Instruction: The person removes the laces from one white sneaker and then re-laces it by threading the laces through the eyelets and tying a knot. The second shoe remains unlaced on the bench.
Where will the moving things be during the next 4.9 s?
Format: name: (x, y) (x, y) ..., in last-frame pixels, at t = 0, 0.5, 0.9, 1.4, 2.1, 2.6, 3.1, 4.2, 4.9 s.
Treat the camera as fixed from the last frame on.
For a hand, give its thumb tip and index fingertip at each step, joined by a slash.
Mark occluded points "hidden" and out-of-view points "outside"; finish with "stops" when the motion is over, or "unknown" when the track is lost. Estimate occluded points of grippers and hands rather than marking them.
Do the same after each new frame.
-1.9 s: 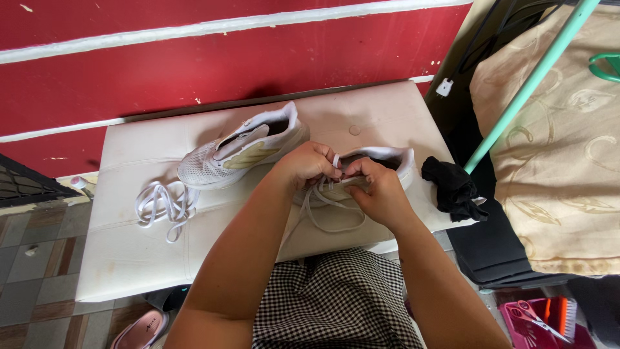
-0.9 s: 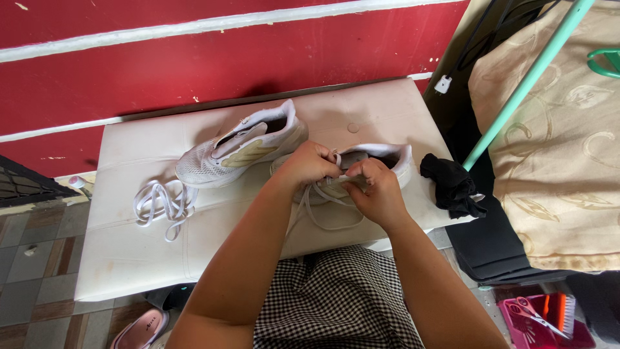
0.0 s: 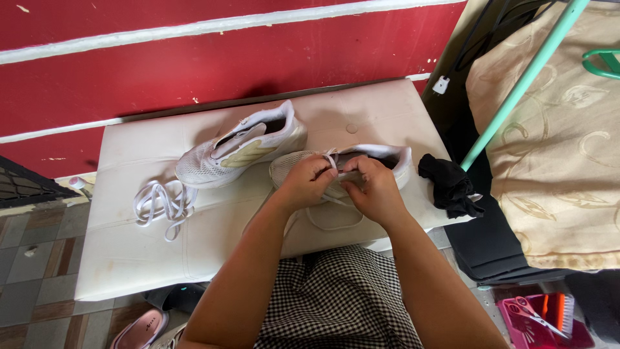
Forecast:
left hand: (336, 174)/(331, 175) (339, 191)/(338, 187) (357, 202)/(357, 198) outside/(410, 341) (354, 191)/(353, 198) (377, 243)/(372, 239) (325, 168)/(319, 161) (307, 164)/(305, 166) (301, 195)/(297, 197)
right hand: (345, 184)/(349, 170) (349, 184)/(342, 169) (346, 180)/(340, 164) (342, 177)/(337, 163) (341, 177)/(337, 166) (339, 180)/(340, 168) (343, 178)/(348, 169) (360, 177)/(357, 167) (349, 168)/(355, 149)

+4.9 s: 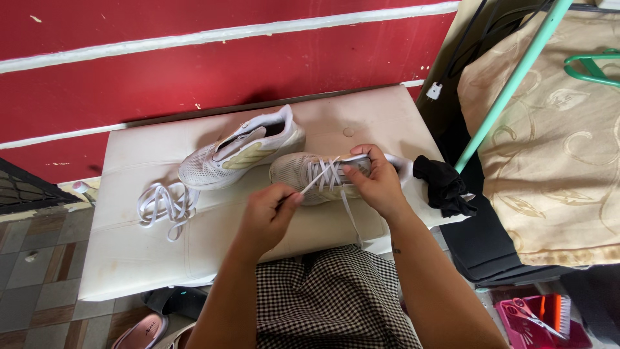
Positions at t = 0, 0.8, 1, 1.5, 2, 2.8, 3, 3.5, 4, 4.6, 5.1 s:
white shoelace: (324, 176) (293, 175) (287, 176) (272, 178) (313, 171) (305, 166) (283, 169) (278, 180) (320, 178) (332, 177) (332, 179)
left hand: (299, 196)/(295, 198) (165, 241)/(165, 240) (137, 247)/(132, 252) (48, 270)/(51, 282) (156, 199)/(144, 198) (215, 196)/(211, 195) (102, 225)/(99, 221) (18, 261)/(13, 258) (295, 196)/(290, 197) (334, 163)/(331, 156) (335, 162)/(332, 159)
right hand: (345, 170)/(350, 152) (341, 169)/(353, 148) (339, 169)/(351, 148) (336, 168)/(350, 149) (336, 168)/(349, 149) (337, 170)/(348, 151) (337, 171)/(349, 151) (339, 175)/(350, 155) (342, 178)/(352, 159) (345, 179)/(347, 159) (348, 175)/(352, 176)

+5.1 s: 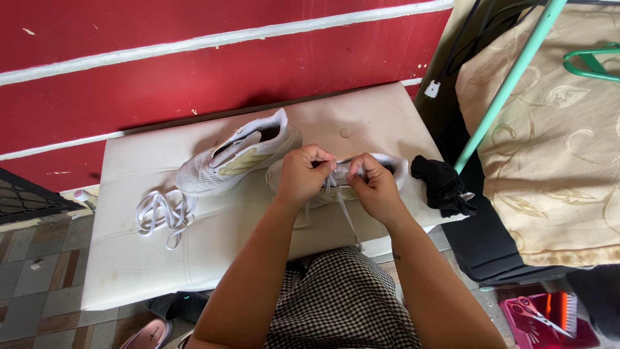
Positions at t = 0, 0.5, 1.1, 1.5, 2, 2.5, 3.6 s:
white shoelace: (331, 180) (331, 181) (337, 184) (334, 185) (331, 187) (342, 196) (339, 191)
left hand: (334, 163)/(331, 160) (335, 162)/(332, 159) (338, 161)/(335, 161) (336, 165)/(332, 165) (339, 168)/(337, 165) (336, 171)/(337, 167) (335, 183)/(342, 176)

